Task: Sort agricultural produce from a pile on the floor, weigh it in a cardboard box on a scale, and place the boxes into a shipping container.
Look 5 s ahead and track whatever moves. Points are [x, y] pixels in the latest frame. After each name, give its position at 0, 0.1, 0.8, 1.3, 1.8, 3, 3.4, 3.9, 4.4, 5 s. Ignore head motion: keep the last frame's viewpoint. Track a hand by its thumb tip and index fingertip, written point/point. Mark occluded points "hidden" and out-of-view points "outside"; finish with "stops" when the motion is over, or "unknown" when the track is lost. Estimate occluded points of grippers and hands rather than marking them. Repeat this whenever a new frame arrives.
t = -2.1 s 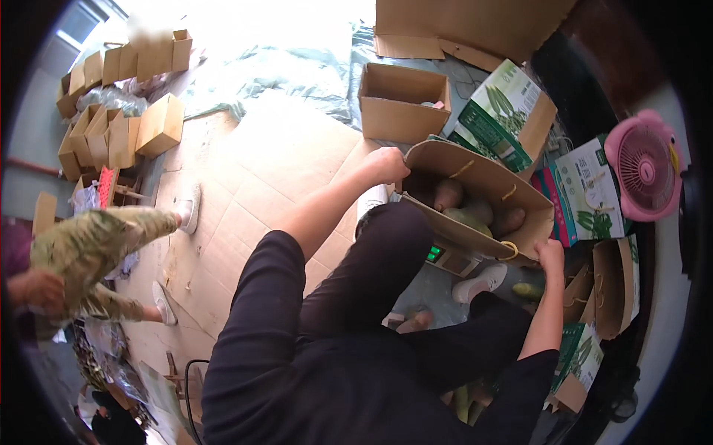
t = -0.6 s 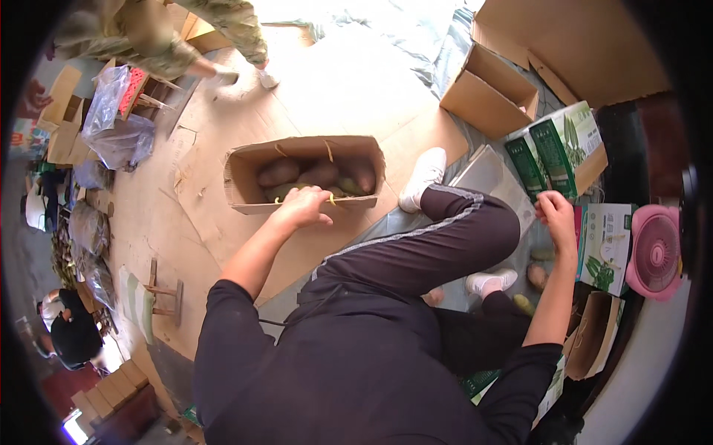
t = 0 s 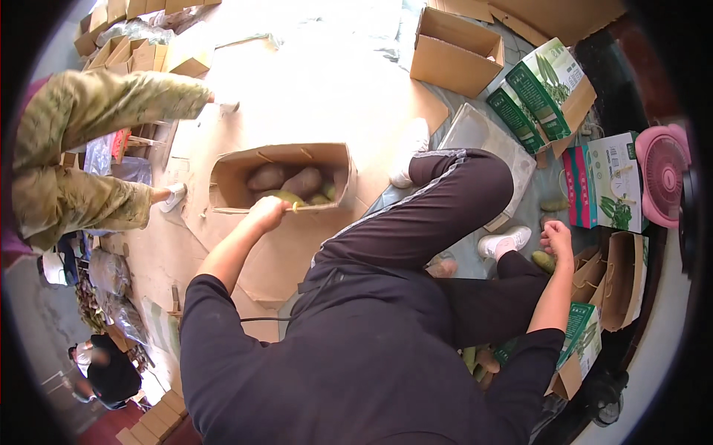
printed cardboard gift box with yellow handles: [281, 178] [277, 197] [241, 233] [237, 231] [321, 263] stops
printed cardboard gift box with yellow handles: [575, 347] [575, 347] [575, 347] [575, 347] [575, 347] [569, 345] [565, 335] [617, 274] [549, 145] [549, 174]
left hand: [282, 213]/[290, 210] [267, 227]/[277, 225] [227, 270]/[226, 271] [210, 239]/[213, 236] [342, 120]/[344, 115] [499, 141]/[499, 136] [501, 142]/[500, 136] [497, 138]/[496, 133] stops
right hand: [546, 225]/[545, 225] [545, 225]/[544, 225] [539, 223]/[538, 223] [529, 214]/[530, 212] [596, 229]/[595, 222] [551, 364]/[553, 363] [567, 346]/[566, 346] [601, 296]/[602, 293] [546, 204]/[548, 196] [558, 214]/[558, 211]

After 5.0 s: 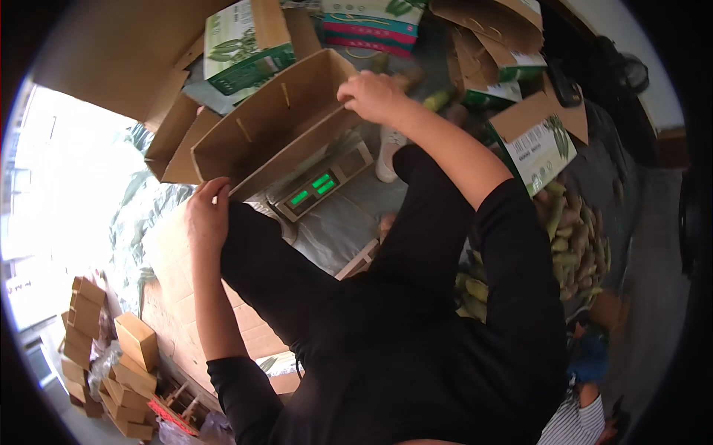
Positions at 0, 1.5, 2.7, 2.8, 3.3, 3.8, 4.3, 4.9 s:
printed cardboard gift box with yellow handles: [278, 126] [374, 143] [286, 127] [298, 126] [287, 125] [287, 127] [293, 126] [291, 131]
green radish: hidden hidden [475, 273] [488, 267] [488, 203] [395, 46] hidden hidden
left hand: [225, 186]/[225, 180] [450, 207]/[478, 168] [237, 193]/[224, 176] [260, 177]/[251, 171] [257, 183]/[254, 181] [260, 185]/[259, 184] [263, 173]/[259, 170] [251, 178]/[244, 171]
right hand: [350, 104]/[347, 102] [437, 160]/[433, 150] [482, 267]/[481, 265] [498, 260]/[496, 258] [516, 185]/[509, 184] outside [289, 98]/[286, 99] [484, 164]/[484, 157]

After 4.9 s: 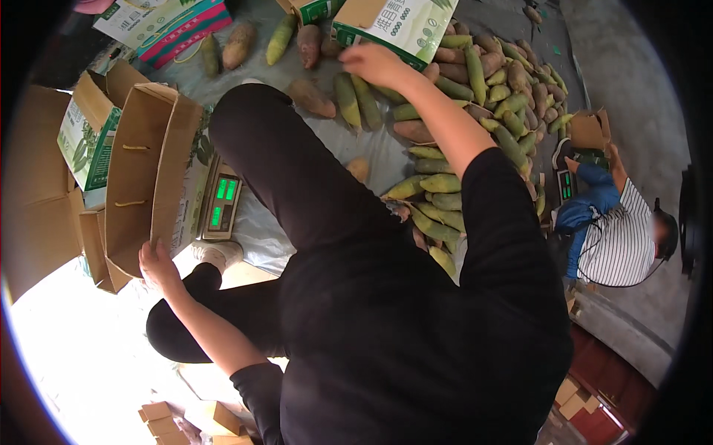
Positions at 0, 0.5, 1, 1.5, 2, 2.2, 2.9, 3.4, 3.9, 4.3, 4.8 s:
printed cardboard gift box with yellow handles: [156, 180] [154, 185] [154, 182] [152, 178] [145, 185] [144, 188] [139, 205] [151, 180] [160, 179] [158, 184] [155, 178]
green radish: [442, 184] [442, 184] [452, 183] [438, 172] [426, 171] [388, 109] [134, 155] [163, 163] stops
green radish: [448, 201] [448, 201] [448, 201] [448, 201] [448, 201] [448, 201] [448, 201] [448, 201] [448, 201] [472, 195] [457, 195]
left hand: [158, 242]/[152, 240] [157, 245]/[149, 246] [158, 248]/[153, 247] [167, 243]/[162, 244] [169, 242]/[165, 242] [171, 241]/[168, 243] [173, 242]/[169, 243] [165, 241]/[160, 243] [161, 239]/[153, 239] [157, 247]/[151, 245] [166, 242]/[160, 241]
right hand: [344, 66]/[341, 59] [432, 182]/[429, 176] [431, 189]/[427, 182] [439, 187]/[431, 178] [440, 158]/[440, 138] [402, 111]/[400, 85] [132, 166]/[107, 153] [211, 71]/[205, 54] [438, 160]/[441, 154] [442, 202]/[440, 196] [440, 205]/[437, 191]

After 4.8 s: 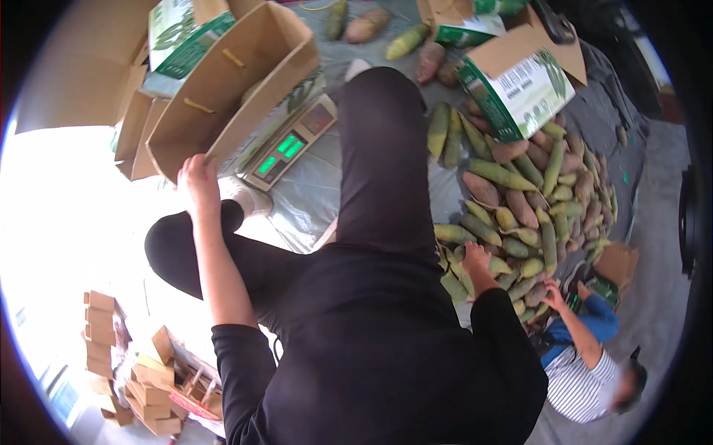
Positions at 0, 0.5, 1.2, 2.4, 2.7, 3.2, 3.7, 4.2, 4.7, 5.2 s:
green radish: [487, 261] [439, 189] [227, 10] hidden hidden hidden hidden hidden hidden hidden
tan sweet potato: [419, 194] [419, 194] [419, 194] [419, 194] [419, 194] [418, 189] [434, 161] [452, 130] [265, 26] [222, 125]
right hand: [464, 262]/[468, 248] [475, 178]/[483, 166] [190, 41]/outside [452, 188]/[455, 184] [429, 215]/[435, 212] [407, 190]/[419, 188] [413, 191]/[414, 191] [440, 136]/[453, 119] [261, 26]/outside [385, 43]/[389, 29]

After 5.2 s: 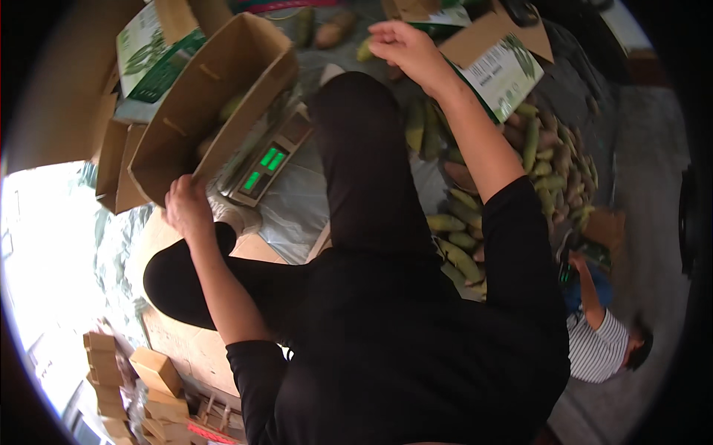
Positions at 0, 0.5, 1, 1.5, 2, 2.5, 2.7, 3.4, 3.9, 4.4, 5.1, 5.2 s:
yellow-green radish: [444, 222] [444, 222] [455, 221] [452, 222] [446, 213] [429, 104] [389, 38] hidden hidden hidden hidden hidden
left hand: [200, 181]/[192, 179] [192, 183]/[182, 179] [195, 181]/[186, 178] [200, 183]/[192, 176] [194, 179]/[182, 168] [194, 177]/[182, 170] [196, 176]/[183, 170] [192, 178]/[180, 171] [185, 177]/[177, 168] [173, 178]/[166, 171] [180, 182]/[175, 173] [182, 181]/[175, 174]
right hand: [371, 47]/[372, 33] [435, 212]/[439, 209] [418, 227]/[414, 221] [423, 218]/[424, 219] [450, 195]/[449, 197] [465, 97]/[455, 94] [472, 32]/[449, 27] [370, 46]/[356, 35] [457, 200]/[462, 199] [477, 242]/[483, 231] [462, 245]/[476, 225] [463, 245]/[477, 228]

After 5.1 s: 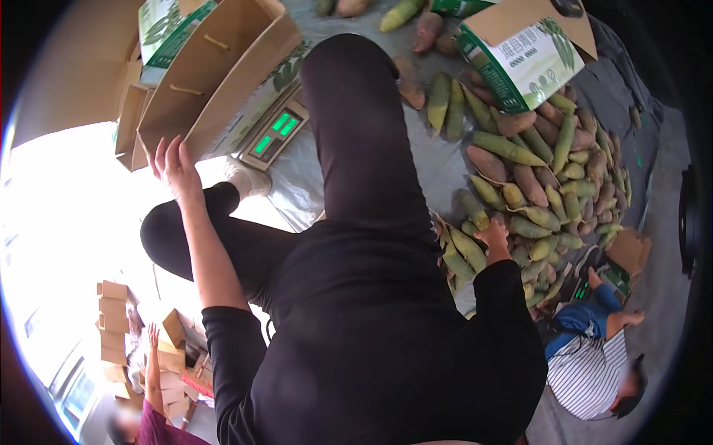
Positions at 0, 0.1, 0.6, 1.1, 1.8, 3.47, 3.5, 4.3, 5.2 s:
green radish: [472, 208] [473, 208] [465, 206] [431, 52] [213, 84] stops
reddish-brown sweet potato: hidden hidden hidden hidden hidden hidden hidden [436, 194] [192, 55]
right hand: [477, 235]/[494, 217] [478, 236]/[495, 220] [464, 217]/[468, 221] [444, 87]/[445, 70] [354, 17]/outside [438, 237]/[440, 224] [437, 234]/[440, 222] [431, 207]/[444, 194] [260, 3]/outside

